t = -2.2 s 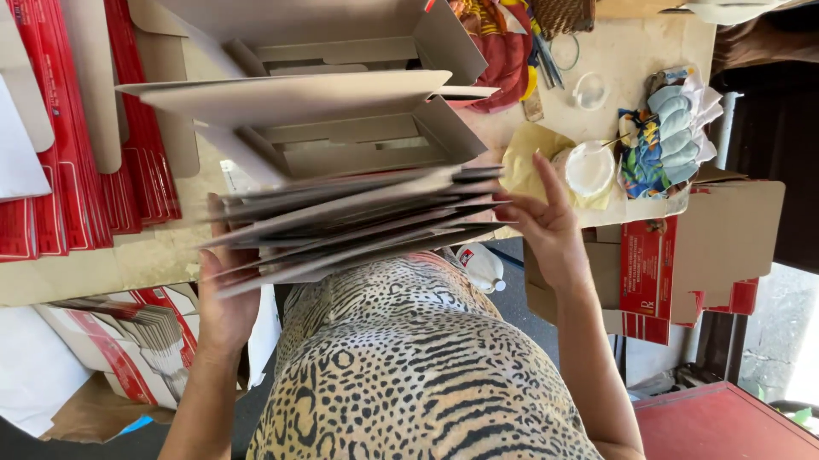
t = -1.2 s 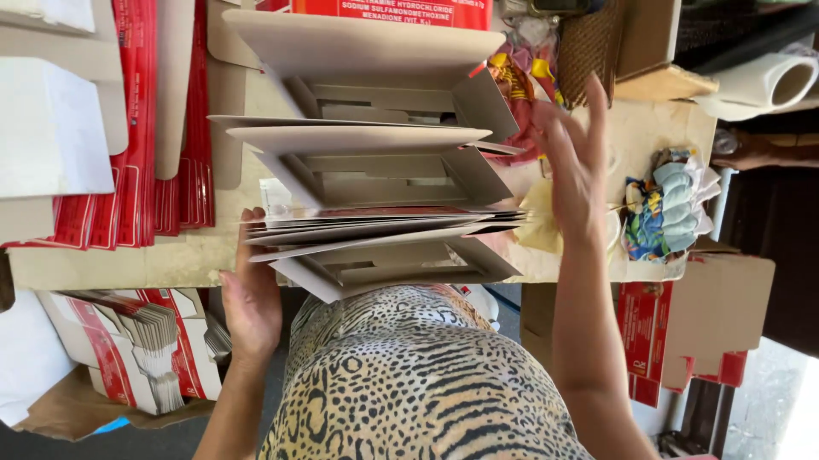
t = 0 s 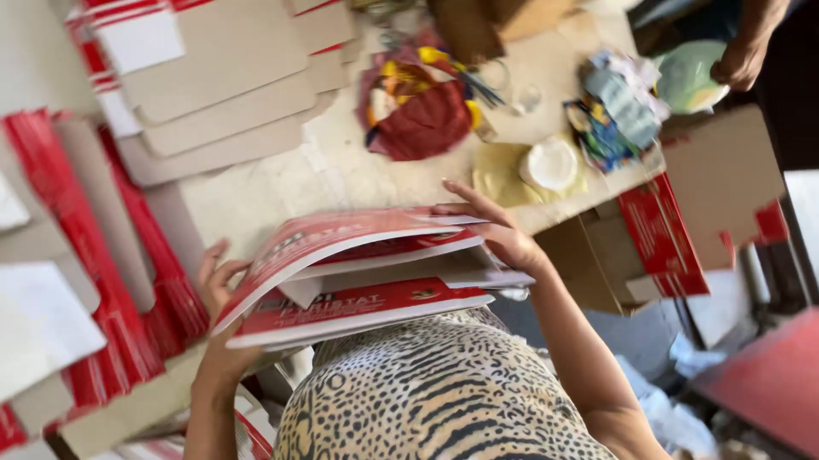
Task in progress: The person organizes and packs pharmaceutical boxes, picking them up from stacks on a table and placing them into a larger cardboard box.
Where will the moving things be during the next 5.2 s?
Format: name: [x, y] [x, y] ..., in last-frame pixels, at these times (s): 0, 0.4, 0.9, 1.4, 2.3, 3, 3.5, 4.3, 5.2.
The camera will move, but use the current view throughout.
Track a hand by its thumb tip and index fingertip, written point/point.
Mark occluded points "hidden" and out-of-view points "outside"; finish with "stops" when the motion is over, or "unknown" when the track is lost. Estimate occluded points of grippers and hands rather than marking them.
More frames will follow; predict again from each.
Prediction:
bunch of folded red cartons: [371, 275] [377, 301] [377, 305] [302, 200] [791, 239] [646, 242] [649, 248] [625, 232] [656, 226]
left hand: [306, 322]/[246, 260] [301, 333]/[295, 264] [324, 348]/[323, 292] [247, 284]/[231, 263] [578, 279]/[579, 243] [590, 190]/[604, 180] [602, 193]/[601, 195] [584, 180]/[587, 165] [606, 214]/[607, 165]
right hand: [472, 228]/[450, 180] [490, 241]/[456, 187] [485, 159]/[434, 156] [525, 210]/[518, 169] [768, 263]/[805, 247] [667, 296]/[709, 318] [686, 293]/[764, 306] [701, 286]/[691, 278] [654, 272]/[701, 301]

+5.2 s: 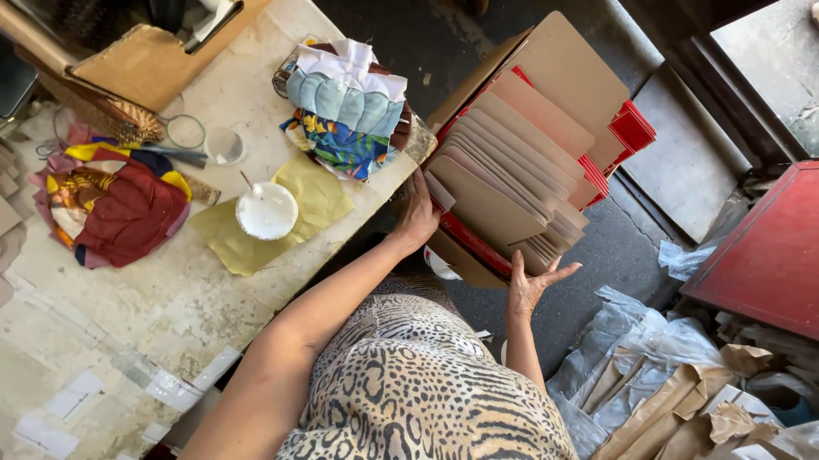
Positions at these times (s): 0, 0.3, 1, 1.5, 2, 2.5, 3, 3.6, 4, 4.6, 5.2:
large stack of flat red cartons: [44, 321] [44, 321] [44, 321] [44, 321] [44, 321] [44, 321] [44, 321] [44, 321] [44, 321] outside [8, 280]
left hand: [438, 211]/[413, 161] [441, 224]/[405, 174] [362, 340]/[369, 306] outside/[36, 447] outside outside outside outside outside outside outside
right hand: [519, 252]/[581, 266] [552, 263]/[614, 270] [256, 313]/[235, 272] [2, 369]/outside outside outside outside outside outside outside outside

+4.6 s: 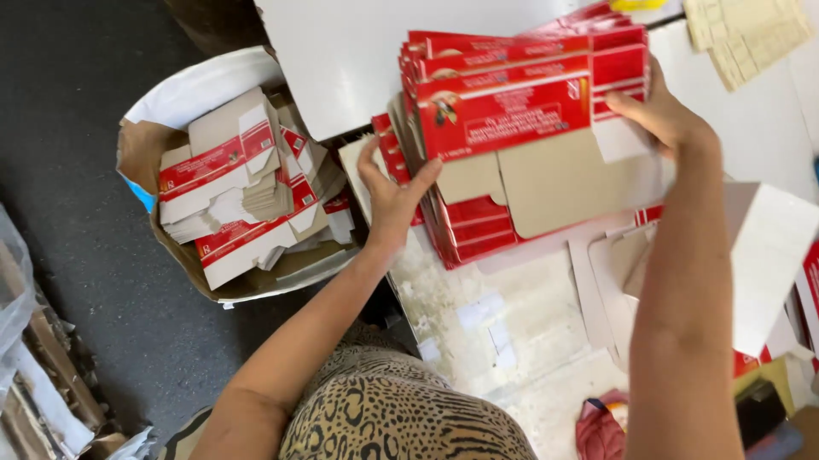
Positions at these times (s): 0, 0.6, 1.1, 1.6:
large stack of flat red cartons: [525, 141] [537, 164] [534, 175] [488, 121]
left hand: [433, 163]/[375, 140] [382, 127]/[405, 155] [390, 147]/[395, 161] [349, 43]/[370, 47]
right hand: [604, 95]/[646, 49] [619, 117]/[616, 102] [616, 121]/[609, 105] [579, 72]/[600, 37]

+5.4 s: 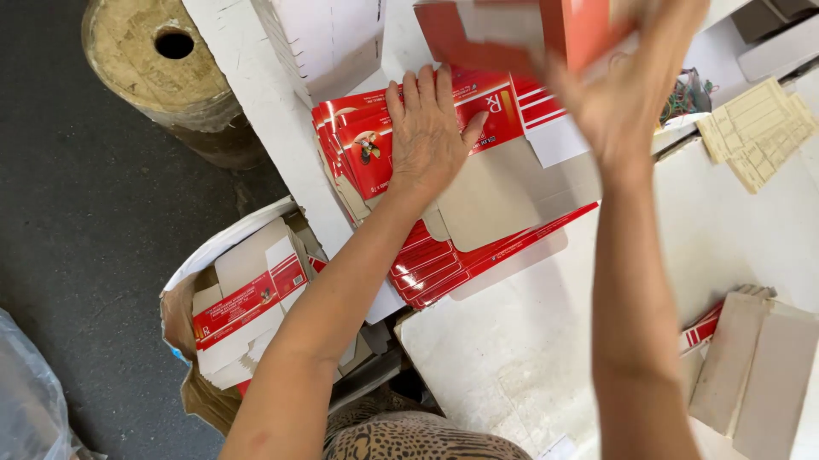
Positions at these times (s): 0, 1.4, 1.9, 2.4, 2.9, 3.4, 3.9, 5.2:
worn white block: [729, 360] [729, 360] [729, 360] [729, 360] [729, 360] [729, 360] [729, 360] [726, 211]
white rectangular block: [783, 390] [783, 390] [783, 390] [783, 390] [783, 390] outside [621, 173] [630, 142]
long white box: [326, 45] [343, 82] [357, 111] [373, 142] [392, 180] stops
left hand: [485, 114]/[443, 65] [385, 145]/[369, 111] [375, 146]/[365, 118] [370, 136]/[340, 115] [290, 126]/[260, 107] [246, 179]/[252, 166] [465, 317]/[471, 300] [495, 305]/[491, 283]

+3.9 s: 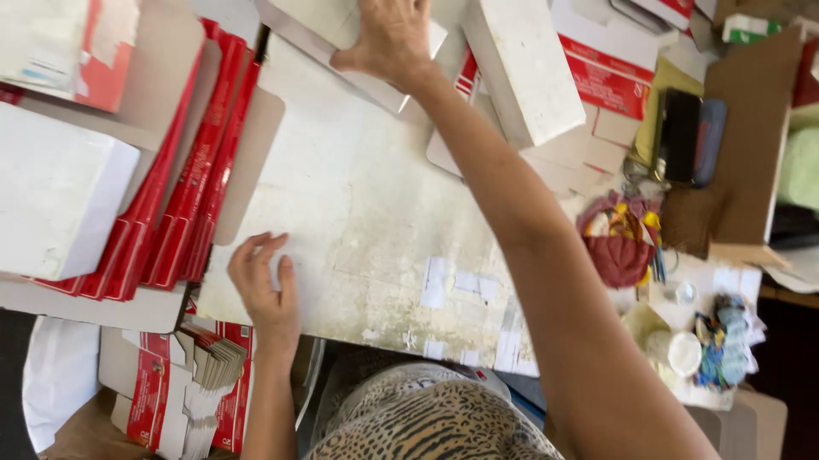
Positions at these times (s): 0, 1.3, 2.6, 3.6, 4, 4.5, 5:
worn white block: [525, 66] outside [515, 48] stops
white rectangular block: [352, 38] [369, 14] stops
red and white carton blank: hidden hidden [551, 98] [532, 241] [530, 248] [509, 265] [490, 239]
left hand: [288, 256]/[284, 238] [317, 227]/[304, 210] [490, 67]/[469, 46] [466, 175]/[459, 137] [474, 165]/[474, 169] [516, 192]/[519, 174] [442, 171]/[444, 160]
right hand: [341, 62]/outside [388, 21]/outside [563, 153]/[622, 119] [629, 234]/[684, 207] [611, 276]/[646, 236] [580, 256]/[596, 231] [545, 249]/[592, 228]

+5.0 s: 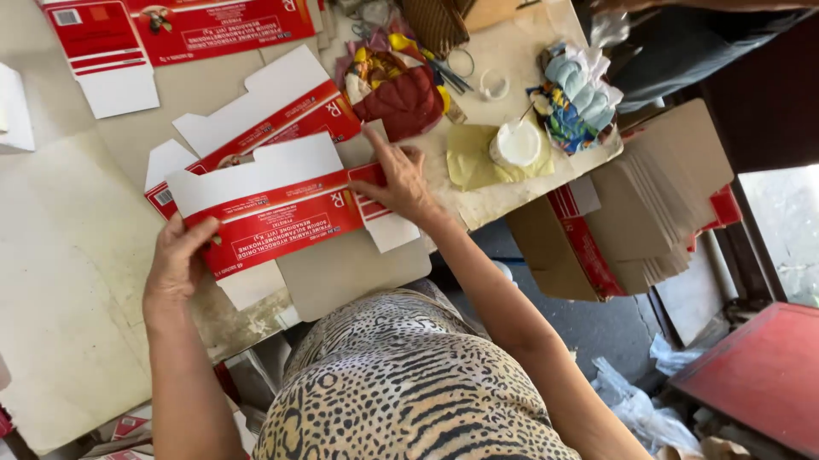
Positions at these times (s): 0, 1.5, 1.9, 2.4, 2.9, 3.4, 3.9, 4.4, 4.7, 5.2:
red and white carton blank: [301, 220] [311, 209] [308, 211] [307, 220] [302, 218] [298, 222] [258, 265] [255, 272] [247, 280] [270, 284]
left hand: [196, 213]/[201, 195] [286, 226]/[214, 201] [285, 224]/[211, 207] [289, 232]/[209, 213] [286, 228]/[225, 225] [287, 231]/[221, 232] [221, 198]/[200, 165] [281, 253]/[273, 260] [275, 259]/[268, 270] [280, 247]/[269, 255]
right hand: [353, 180]/[368, 123] [529, 170]/[515, 149] [425, 141]/[405, 121] [393, 134]/[367, 130] [369, 143]/[344, 141] [280, 199]/[238, 192] [276, 196]/[264, 120] [232, 222]/[182, 179] [196, 224]/[113, 190] [288, 169]/[257, 128]

